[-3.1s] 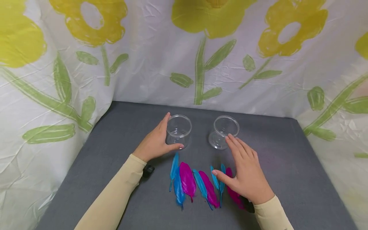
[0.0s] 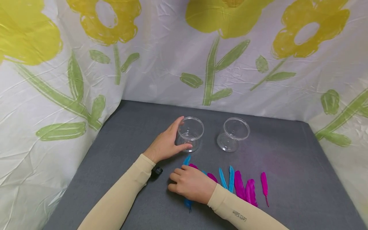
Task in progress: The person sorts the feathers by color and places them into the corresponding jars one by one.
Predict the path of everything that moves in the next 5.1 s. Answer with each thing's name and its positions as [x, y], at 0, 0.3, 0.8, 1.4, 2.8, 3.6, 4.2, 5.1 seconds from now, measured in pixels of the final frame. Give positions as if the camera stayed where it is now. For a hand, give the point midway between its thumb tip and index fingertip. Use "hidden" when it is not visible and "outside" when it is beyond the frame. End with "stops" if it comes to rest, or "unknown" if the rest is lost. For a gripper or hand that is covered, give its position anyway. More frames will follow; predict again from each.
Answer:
slim blue feather: [186, 162] [188, 154] [193, 139] [195, 126] [188, 137] stops
broad blue feather: [187, 203] [187, 203] [187, 203] [187, 203] [187, 203] [187, 203] [184, 186] [188, 171]
right hand: [172, 186] [177, 177] [192, 141] [195, 126] [182, 151] [186, 205] [183, 207] [189, 181]

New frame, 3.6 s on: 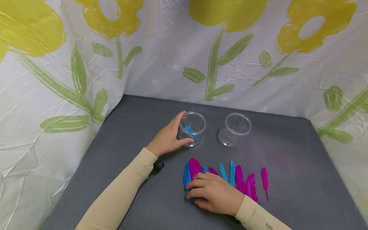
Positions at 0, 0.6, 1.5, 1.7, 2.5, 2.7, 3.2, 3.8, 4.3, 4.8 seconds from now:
broad blue feather: [187, 179] [187, 178] [191, 163] [195, 152] [199, 123] [197, 121] [195, 122] [192, 131] [192, 131] hidden
right hand: [187, 199] [185, 200] [190, 175] [196, 162] [200, 122] [197, 120] [194, 120] [189, 120] [191, 123] [194, 135]

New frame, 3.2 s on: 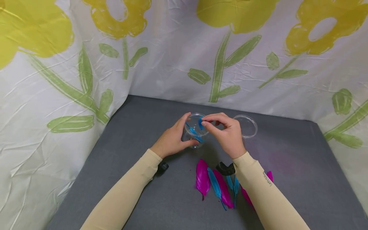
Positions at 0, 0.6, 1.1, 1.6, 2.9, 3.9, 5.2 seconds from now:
broad blue feather: [201, 124] [197, 133] [197, 133] hidden hidden hidden hidden
blue feather with pale shaft: [214, 184] [214, 184] [214, 184] [214, 184] [214, 184] [206, 189] [215, 173]
right hand: [200, 122] [195, 122] [196, 125] [200, 137] [220, 207] [219, 206] [225, 184]

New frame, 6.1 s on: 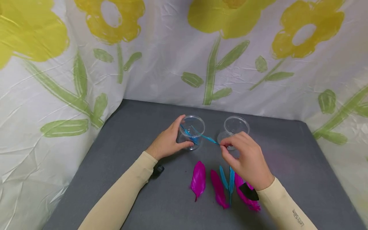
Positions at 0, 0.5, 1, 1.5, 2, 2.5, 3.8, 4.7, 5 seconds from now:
blue feather with pale shaft: [209, 139] [200, 130] [193, 127] [191, 134] hidden hidden hidden hidden hidden
narrow blue feather: [232, 180] [232, 180] [232, 180] [232, 180] [232, 180] [232, 180] [250, 175] [255, 170] [255, 170]
right hand: [219, 147] [210, 135] [199, 129] [200, 131] [214, 151] [227, 189] [230, 198] [228, 188] [229, 188]

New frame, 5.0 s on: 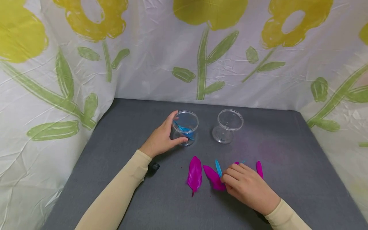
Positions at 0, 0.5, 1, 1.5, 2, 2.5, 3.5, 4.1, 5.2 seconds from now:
narrow blue feather: [243, 163] [232, 161] [221, 159] [212, 158] [208, 127] [194, 124] [185, 119] [187, 130] hidden
right hand: [223, 181] [217, 173] [209, 167] [199, 152] [194, 124] [184, 108] [176, 104] [180, 115] [198, 149]

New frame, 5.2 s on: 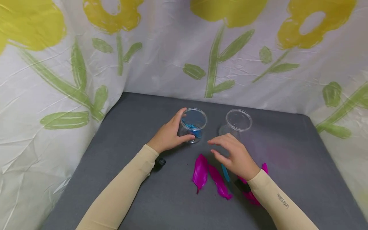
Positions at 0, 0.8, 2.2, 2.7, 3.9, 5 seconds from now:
small thin blue feather: [225, 173] [225, 173] [225, 173] [227, 165] hidden [206, 119]
right hand: [207, 148] [229, 182] [228, 182] [229, 181] [222, 171] [207, 121]

